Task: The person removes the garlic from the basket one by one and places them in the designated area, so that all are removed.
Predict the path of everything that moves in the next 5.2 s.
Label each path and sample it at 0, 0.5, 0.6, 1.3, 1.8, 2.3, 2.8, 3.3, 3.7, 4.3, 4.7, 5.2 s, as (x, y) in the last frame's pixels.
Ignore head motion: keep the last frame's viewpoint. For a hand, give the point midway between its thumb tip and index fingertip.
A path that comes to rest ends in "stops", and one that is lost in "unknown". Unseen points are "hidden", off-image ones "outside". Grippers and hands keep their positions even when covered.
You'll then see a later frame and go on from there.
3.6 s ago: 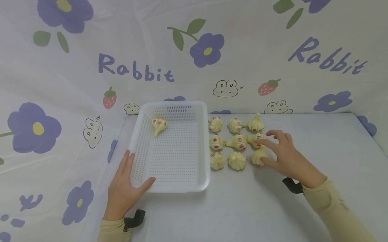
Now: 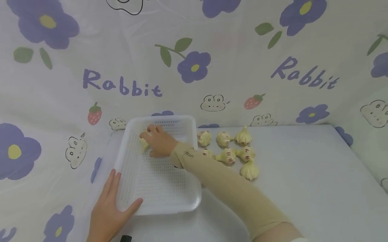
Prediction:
garlic bulb: (146, 141) (146, 142) (146, 142) (147, 143) (149, 146) (151, 146) (150, 145) (154, 145) (160, 147) (173, 151) (193, 156) (209, 164)
right hand: (153, 142) (150, 141) (151, 141) (153, 143) (154, 145) (156, 145) (156, 143) (159, 143) (164, 144) (176, 149) (193, 153) (207, 160)

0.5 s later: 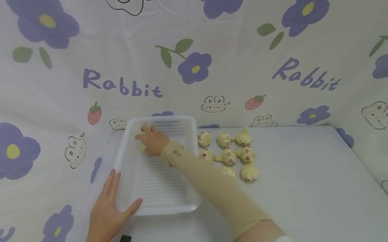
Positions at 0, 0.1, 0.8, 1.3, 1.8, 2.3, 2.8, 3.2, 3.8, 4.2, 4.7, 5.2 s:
garlic bulb: (146, 142) (146, 142) (147, 143) (149, 146) (151, 146) (150, 146) (154, 146) (161, 148) (173, 151) (194, 157) (209, 165) (217, 185)
right hand: (151, 141) (151, 141) (153, 143) (154, 145) (156, 145) (156, 143) (159, 143) (164, 145) (176, 150) (193, 154) (208, 161) (214, 179)

